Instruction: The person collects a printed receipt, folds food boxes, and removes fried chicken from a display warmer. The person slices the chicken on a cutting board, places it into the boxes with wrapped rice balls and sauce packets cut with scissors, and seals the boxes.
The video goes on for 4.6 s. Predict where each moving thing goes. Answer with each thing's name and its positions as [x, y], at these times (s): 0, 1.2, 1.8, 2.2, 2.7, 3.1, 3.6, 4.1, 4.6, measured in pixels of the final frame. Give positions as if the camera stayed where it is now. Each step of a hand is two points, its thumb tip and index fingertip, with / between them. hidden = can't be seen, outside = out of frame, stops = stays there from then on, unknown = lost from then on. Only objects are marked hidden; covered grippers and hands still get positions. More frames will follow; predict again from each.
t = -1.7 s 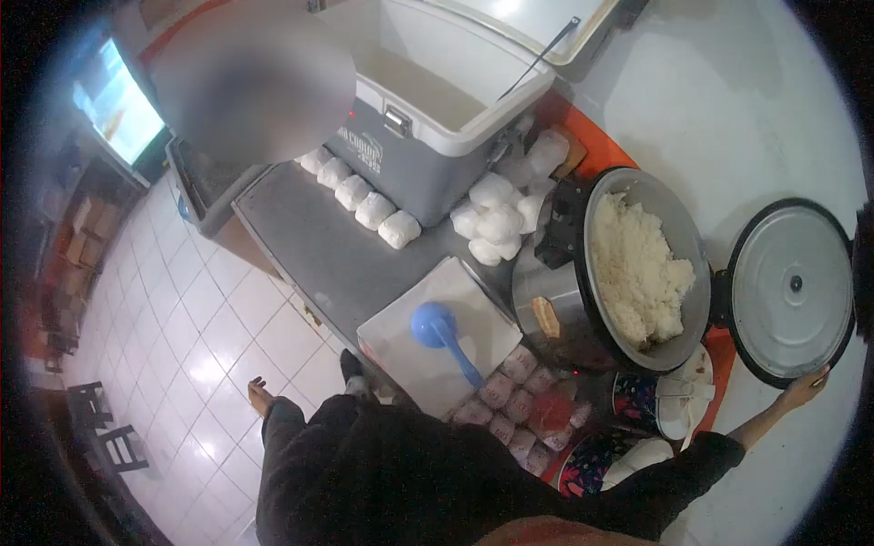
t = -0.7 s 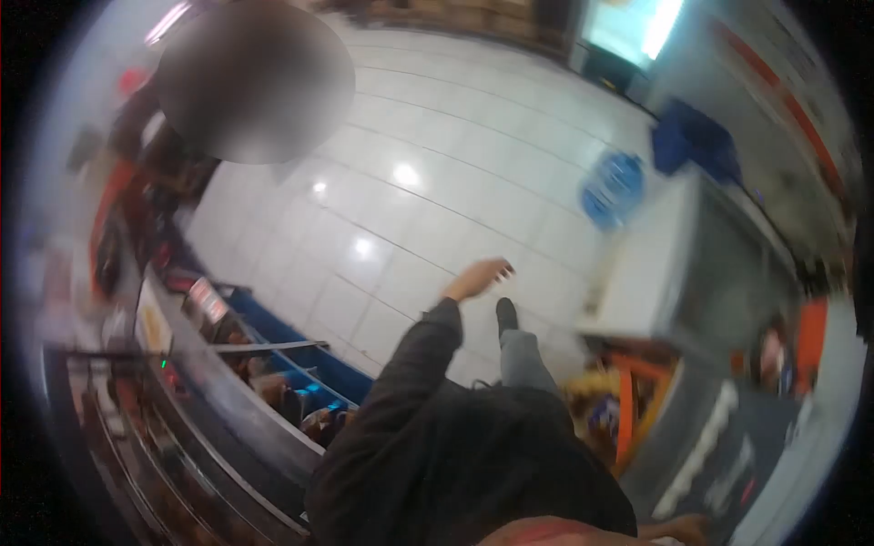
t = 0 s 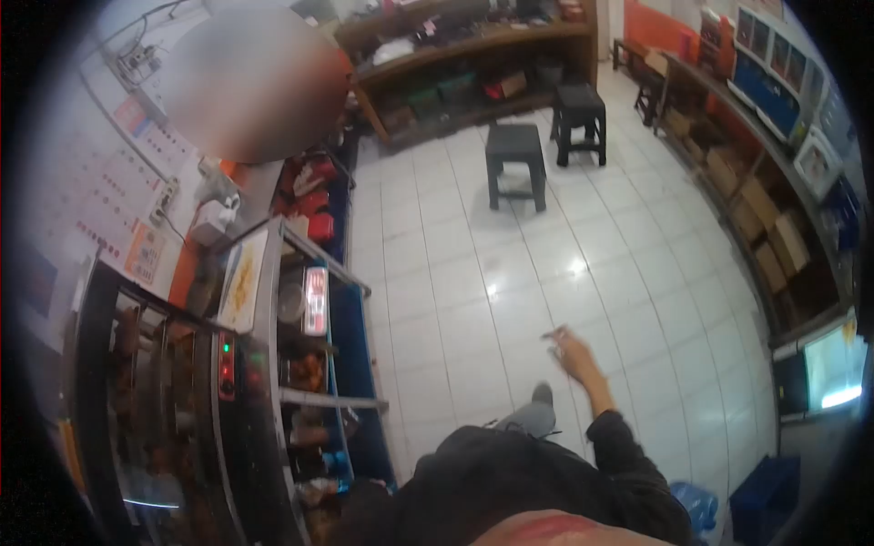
left hand: [389, 473]/[387, 472] [404, 126]/[408, 128] [411, 56]/[415, 57] [418, 27]/[420, 29] [425, 30]/[424, 32] [427, 27]/[426, 30] [427, 25]/[426, 26] [428, 31]/[423, 31] [424, 17]/[423, 16]
right hand: [559, 349]/[553, 338] [506, 153]/[514, 156] [462, 63]/[463, 64] [457, 23]/[457, 24] [454, 26]/[454, 27] [456, 26]/[458, 26] [450, 24]/[451, 23] [428, 28]/[429, 28] [442, 31]/[440, 31]

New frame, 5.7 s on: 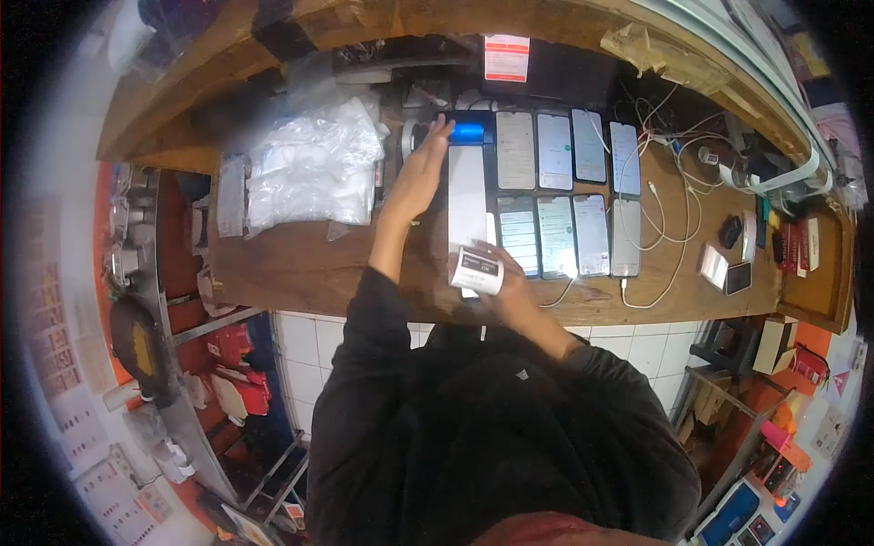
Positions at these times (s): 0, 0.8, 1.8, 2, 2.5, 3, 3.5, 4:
long printed receipt: [471, 232] [625, 234] [526, 285] [485, 236] [413, 249] [504, 217] [653, 23] hidden
short printed receipt slip: hidden hidden hidden hidden hidden hidden [439, 321] [309, 486]
left hand: [435, 138]/[453, 126] [552, 228]/[563, 178] [517, 321]/[511, 315] [488, 273]/[482, 274] [380, 252]/[386, 239] [370, 266]/[369, 232] [434, 332]/[423, 345] [314, 492]/[321, 494]
right hand: [467, 288]/[459, 268] [626, 251]/[629, 233] [543, 260]/[546, 264] [483, 289]/[499, 271] [456, 304]/[454, 257] [589, 206]/[584, 193] outside outside

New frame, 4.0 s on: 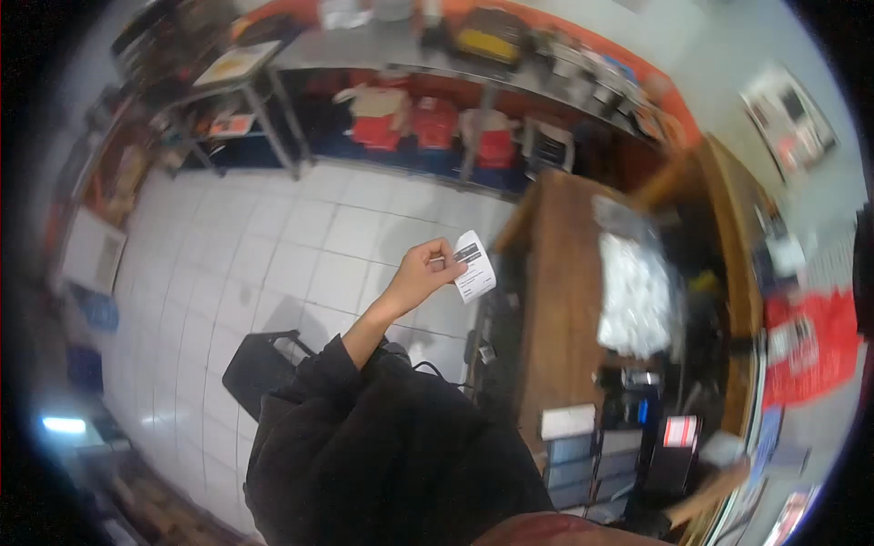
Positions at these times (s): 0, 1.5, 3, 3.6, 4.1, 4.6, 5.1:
short printed receipt slip: [472, 266] hidden [149, 19] [139, 23] stops
blue and orange food box: hidden hidden hidden outside outside outside [159, 50]
left hand: [461, 269]/[448, 271] [135, 131]/[129, 129] [139, 27]/[138, 21] [136, 23]/[137, 18] outside outside [164, 50]/[174, 41]
right hand: [733, 460]/[744, 457] [178, 99]/[181, 100] outside outside outside outside [146, 55]/[148, 51]

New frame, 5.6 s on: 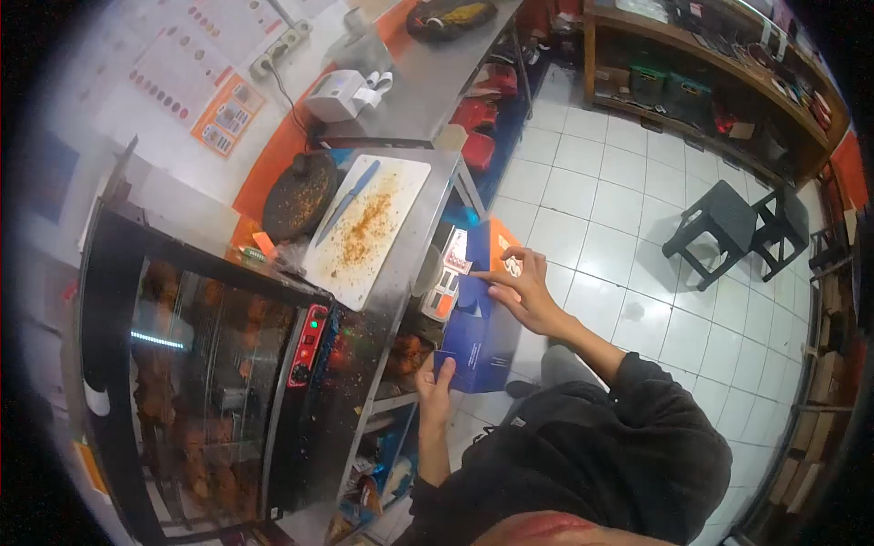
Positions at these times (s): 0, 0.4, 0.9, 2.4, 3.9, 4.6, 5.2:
blue and orange food box: [481, 307] [543, 338] [526, 288] [443, 391] [318, 348] stops
blue and orange food box: hidden hidden hidden hidden [89, 211] [85, 227] [70, 196]
left hand: [450, 359]/[456, 350] [536, 380]/[542, 383] [575, 342]/[569, 330] [417, 436]/[397, 419] [301, 400]/[301, 398] [205, 390]/[195, 382] [86, 227]/[92, 240]
right hand: [491, 300]/[480, 285] [548, 359]/[549, 351] [580, 301]/[574, 284] [419, 425]/[393, 437] [94, 184]/[96, 182] [80, 189]/[79, 192] [79, 136]/[79, 134]

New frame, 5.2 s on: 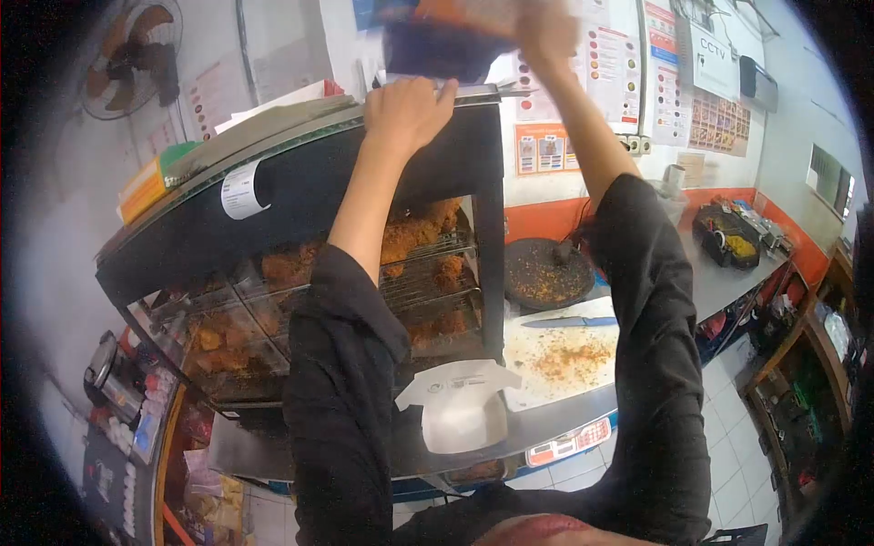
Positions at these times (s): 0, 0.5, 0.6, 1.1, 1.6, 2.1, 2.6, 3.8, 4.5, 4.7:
blue and orange food box: [451, 34] [705, 132] [699, 243] [559, 516] outside [343, 534] [316, 543] [391, 536] [376, 429] [388, 426]
left hand: [454, 83]/[430, 98] [491, 96]/[479, 62] [566, 200]/[560, 151] [509, 523]/[522, 504] outside outside outside outside/[352, 541] [352, 451]/[333, 446] [370, 441]/[348, 436]
right hand: [524, 12]/[523, 10] [782, 211]/[789, 191] [795, 284]/[799, 264] [593, 502]/[606, 485] outside outside/[355, 539] outside/[329, 539] outside [541, 439]/[534, 432] [518, 328]/[514, 319]

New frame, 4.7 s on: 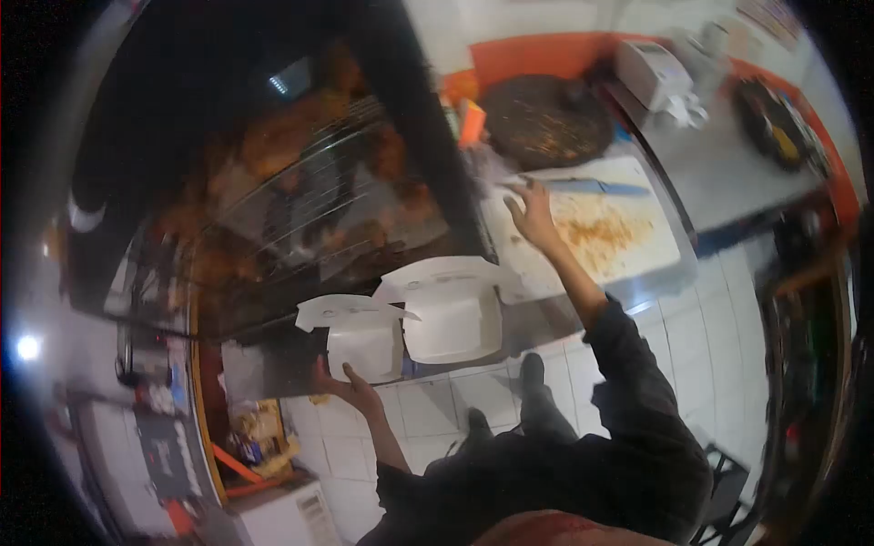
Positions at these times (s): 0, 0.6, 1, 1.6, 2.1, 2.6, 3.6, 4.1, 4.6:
clear plastic glove: [488, 171] [397, 311] [252, 474] [192, 439] [152, 444] [56, 394] hidden hidden hidden
left hand: [339, 365]/[316, 364] [340, 437]/[302, 427] [274, 492]/[263, 487] [215, 454]/[210, 446] [164, 456]/[159, 453] unknown
right hand: [508, 203]/[502, 191] [397, 379]/[385, 381] [276, 486]/[265, 486] [189, 451]/[188, 442] [153, 451]/[153, 448] unknown

